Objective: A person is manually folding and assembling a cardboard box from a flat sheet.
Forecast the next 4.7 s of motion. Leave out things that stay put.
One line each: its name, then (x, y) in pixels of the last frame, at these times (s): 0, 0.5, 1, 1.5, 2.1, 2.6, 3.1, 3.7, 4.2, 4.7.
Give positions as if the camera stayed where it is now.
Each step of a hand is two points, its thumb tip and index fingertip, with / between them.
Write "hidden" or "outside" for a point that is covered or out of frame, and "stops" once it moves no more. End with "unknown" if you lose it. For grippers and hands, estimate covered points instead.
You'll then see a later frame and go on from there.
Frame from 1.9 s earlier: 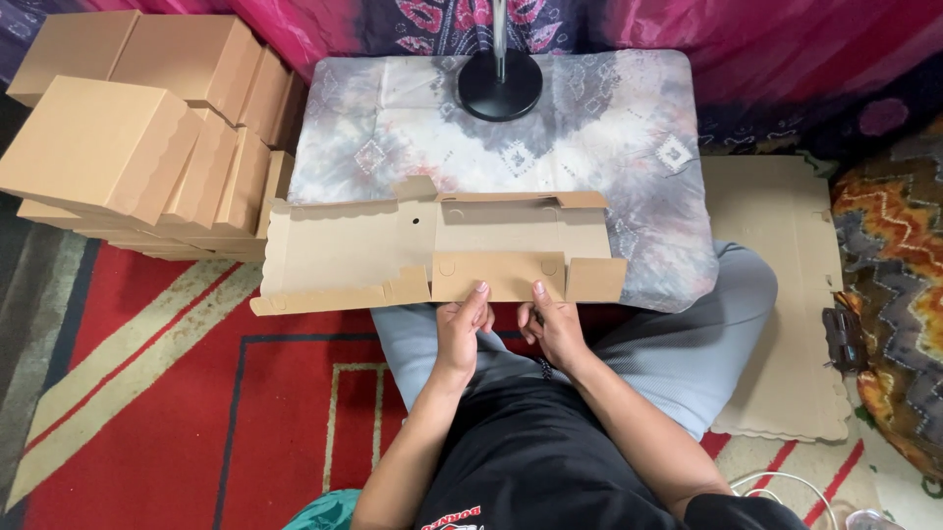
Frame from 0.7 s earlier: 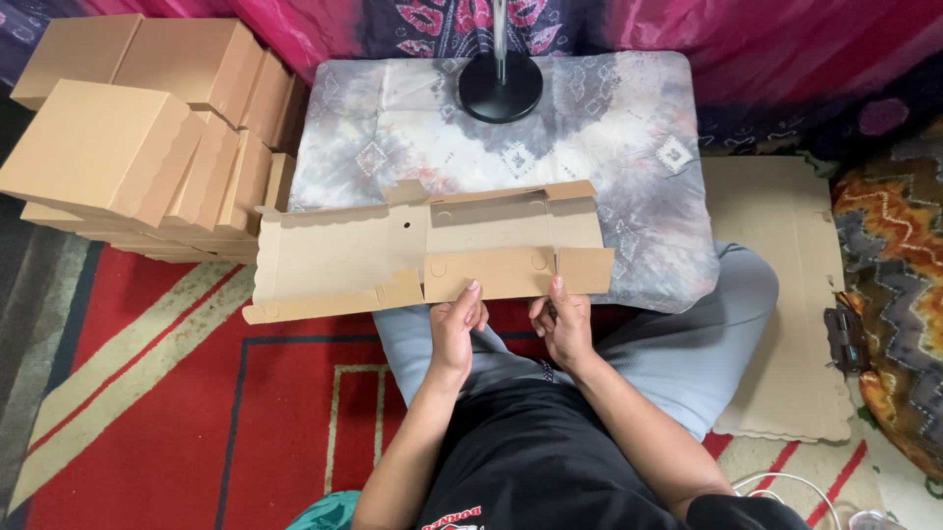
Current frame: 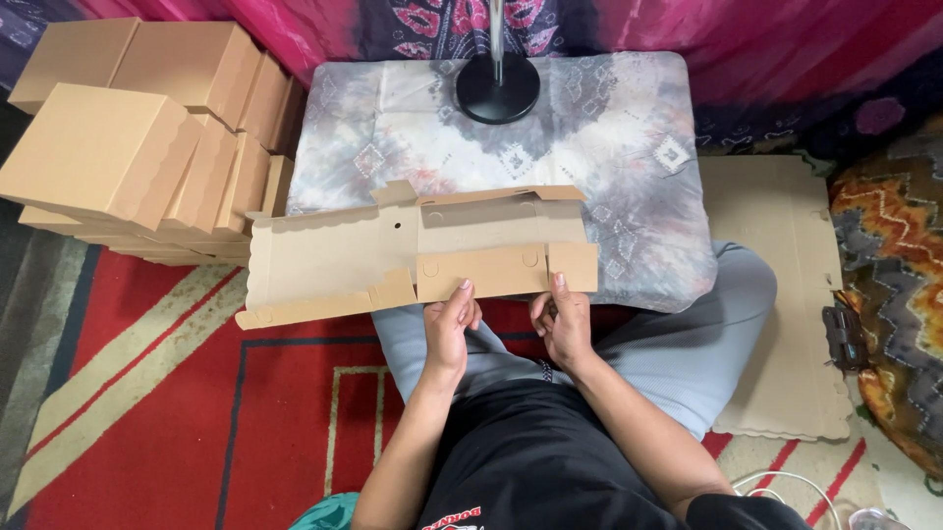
brown cardboard box blank: (432, 247) (425, 246) (421, 246) (412, 245) (408, 244) (405, 243) (409, 245) (430, 248) (468, 241) (442, 208)
left hand: (469, 281)/(461, 322) (460, 279)/(453, 320) (455, 279)/(448, 321) (446, 276)/(439, 320) (441, 274)/(434, 319) (437, 275)/(429, 318) (442, 276)/(434, 320) (467, 283)/(462, 326) (418, 269)/(408, 267) (385, 224)/(374, 212)
right hand: (562, 275)/(532, 313) (562, 274)/(531, 311) (568, 274)/(532, 310) (563, 273)/(533, 311) (562, 272)/(533, 311) (559, 272)/(532, 307) (559, 274)/(537, 309) (586, 291)/(563, 316) (615, 292)/(583, 318) (552, 301)/(535, 332)

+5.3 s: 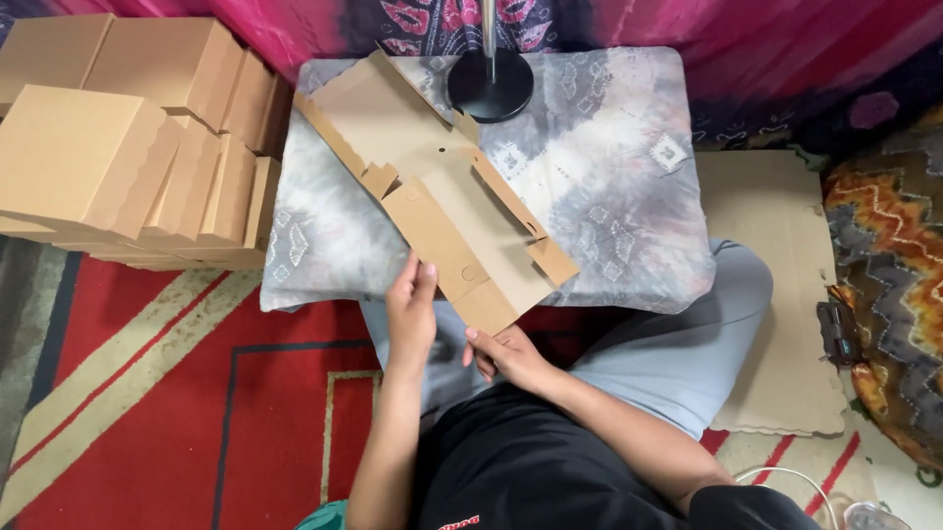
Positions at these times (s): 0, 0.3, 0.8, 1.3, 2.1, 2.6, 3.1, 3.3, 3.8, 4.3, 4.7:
brown cardboard box blank: (445, 180) (443, 172) (457, 163) (479, 160) (453, 215) (404, 244) (399, 264) (401, 257) stops
left hand: (430, 259)/(413, 240) (455, 279)/(458, 270) (411, 205)/(404, 170) (461, 177)/(471, 158) (483, 241)/(484, 245) (442, 255)/(441, 264) (447, 157)/(444, 118) (440, 112)/(438, 105) (449, 124)/(437, 112) stops
right hand: (468, 330)/(469, 366) (478, 315)/(471, 347) (560, 241)/(558, 277) (588, 205)/(592, 226) (606, 173)/(597, 133) (477, 142)/(451, 124) (449, 145)/(456, 135) (452, 143)/(465, 139) (453, 143)/(468, 131) (466, 140)/(477, 138) (468, 136)/(485, 133)

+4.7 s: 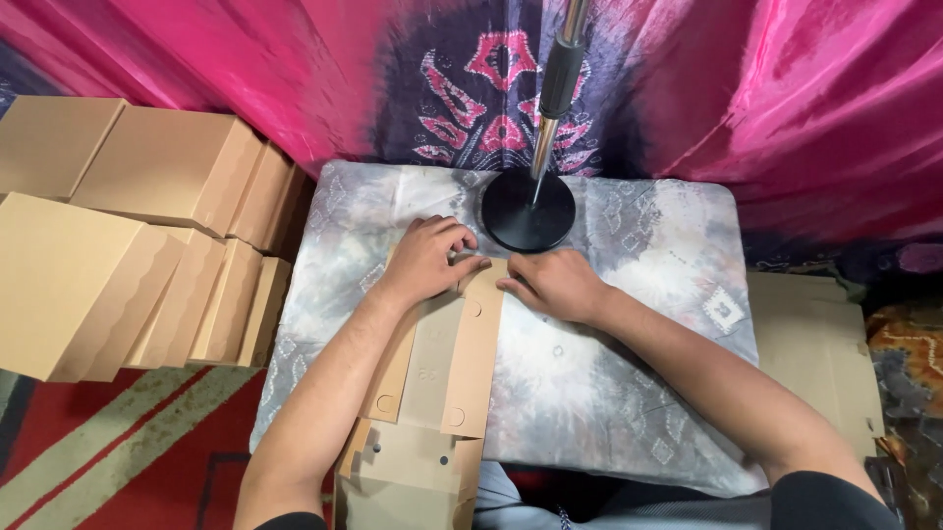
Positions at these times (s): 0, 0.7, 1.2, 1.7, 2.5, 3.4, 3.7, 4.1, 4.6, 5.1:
right hand: (504, 280)/(522, 275) (510, 298)/(504, 296) (517, 285)/(513, 281) (515, 309)/(507, 302) (508, 309)/(500, 290) (487, 347)/(504, 327) (481, 359)/(499, 337) (479, 364)/(491, 339) (484, 362)/(494, 328) (482, 401)/(484, 361)

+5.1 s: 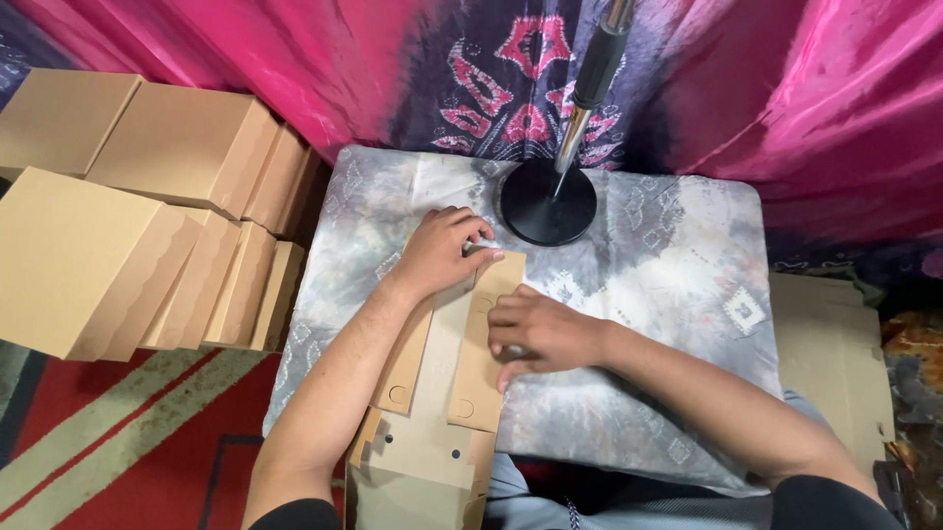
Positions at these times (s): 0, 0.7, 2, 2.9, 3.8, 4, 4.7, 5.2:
right hand: (499, 396)/(500, 355) (506, 352)/(513, 314) (501, 377)/(501, 334) (498, 386)/(499, 344) (494, 366)/(500, 331) (493, 366)/(500, 332) (495, 362)/(504, 333) (500, 379)/(505, 345)

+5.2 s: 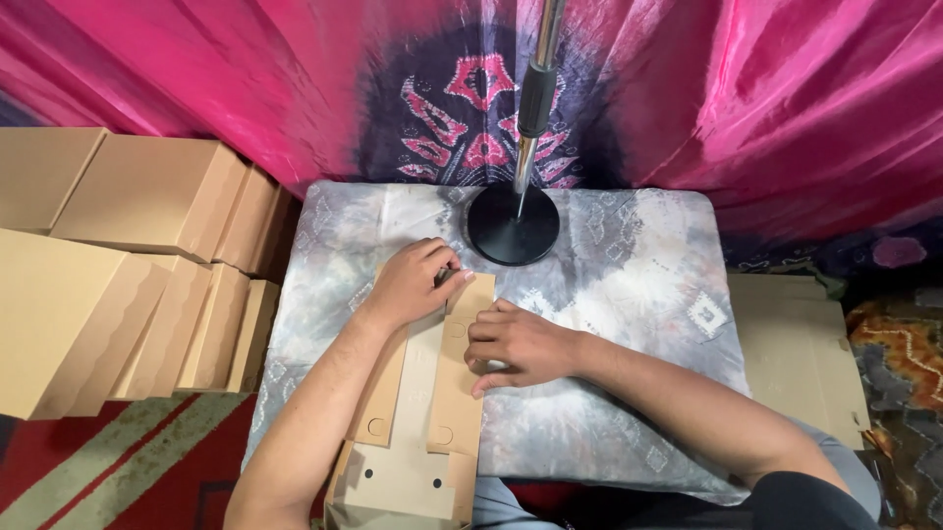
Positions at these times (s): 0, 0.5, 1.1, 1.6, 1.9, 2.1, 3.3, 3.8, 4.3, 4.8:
brown cardboard box blank: (410, 442) (408, 433) (404, 407) (397, 389) (397, 405) (395, 406) (395, 414) stops
left hand: (470, 273)/(453, 272) (468, 275)/(454, 270) (445, 247)/(426, 256) (415, 231)/(398, 236) (443, 251)/(430, 245) (442, 253)/(430, 243) (450, 259)/(440, 250) stops
right hand: (473, 401)/(477, 367) (471, 415)/(481, 381) (462, 396)/(464, 376) (474, 359)/(442, 326) (477, 366)/(449, 338) (474, 381)/(448, 352) (472, 379)/(442, 359) (482, 344)/(454, 324) (472, 388)/(459, 381) (471, 369)/(463, 363)

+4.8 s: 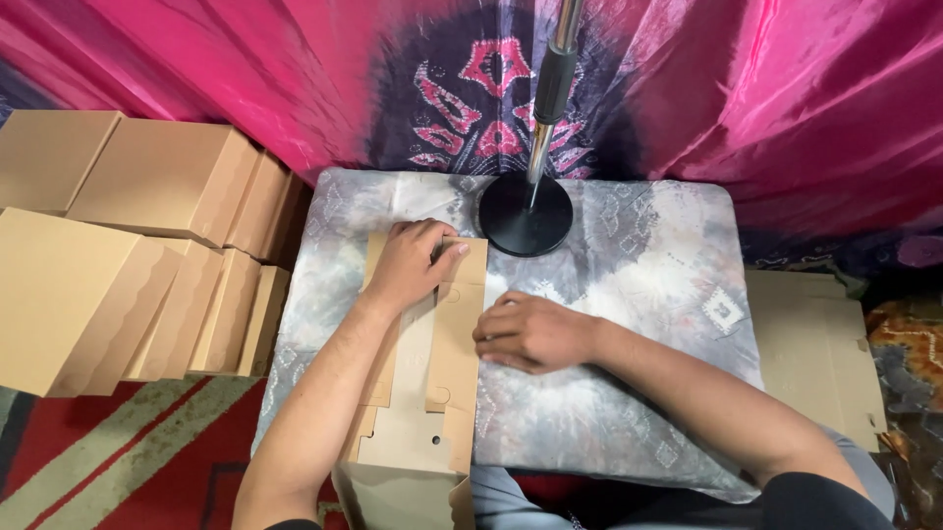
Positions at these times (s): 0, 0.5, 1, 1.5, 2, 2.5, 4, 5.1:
right hand: (482, 359)/(475, 353) (485, 337)/(478, 331) (482, 371)/(477, 365) (478, 381)/(478, 378) (477, 379)/(474, 376) (476, 376)/(472, 374) (478, 376)/(474, 377) (479, 357)/(473, 356)

